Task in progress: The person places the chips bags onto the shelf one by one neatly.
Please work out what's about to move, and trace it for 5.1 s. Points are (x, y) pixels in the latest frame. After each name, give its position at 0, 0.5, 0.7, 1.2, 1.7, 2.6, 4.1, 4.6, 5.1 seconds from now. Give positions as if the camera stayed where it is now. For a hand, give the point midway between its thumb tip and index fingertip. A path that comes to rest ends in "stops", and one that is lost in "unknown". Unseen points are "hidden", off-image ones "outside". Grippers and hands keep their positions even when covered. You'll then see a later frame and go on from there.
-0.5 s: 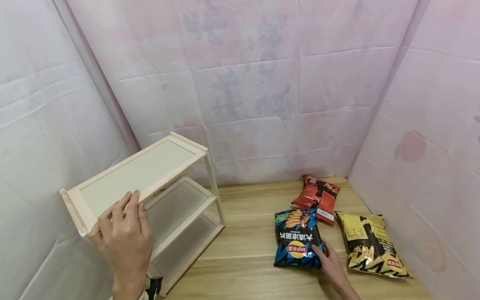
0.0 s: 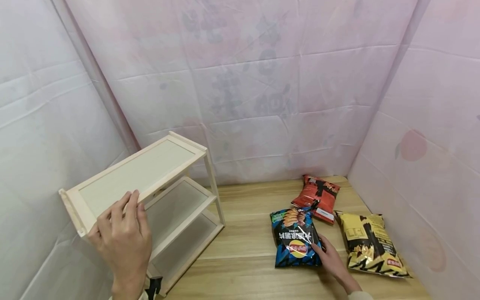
right hand: (323, 240) (323, 240) (323, 239) (322, 239) (323, 239) (315, 241) (303, 252) (300, 255) (302, 251)

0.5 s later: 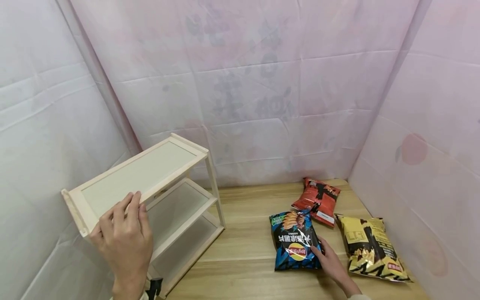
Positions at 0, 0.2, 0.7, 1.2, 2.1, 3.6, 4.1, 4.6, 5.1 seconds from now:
right hand: (322, 242) (322, 242) (322, 241) (323, 242) (314, 244) (302, 255) (299, 258) (301, 254) (302, 252)

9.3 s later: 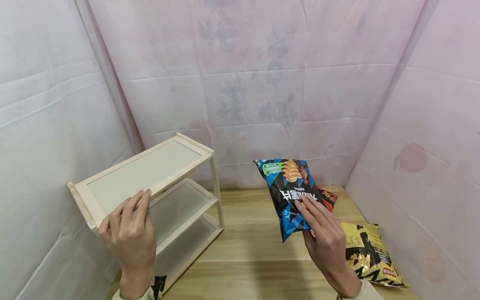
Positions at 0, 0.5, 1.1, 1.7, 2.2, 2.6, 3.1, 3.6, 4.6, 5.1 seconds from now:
blue chips bag: (292, 195) (291, 194) (290, 193) (290, 193) (290, 192) (276, 187) (258, 180) (243, 176) (215, 172) hidden
left hand: (150, 198) (160, 199) (170, 199) (187, 201) (200, 200) stops
right hand: (312, 213) (311, 212) (308, 211) (308, 210) (304, 208) (292, 203) (272, 196) (253, 194) (222, 186) unknown

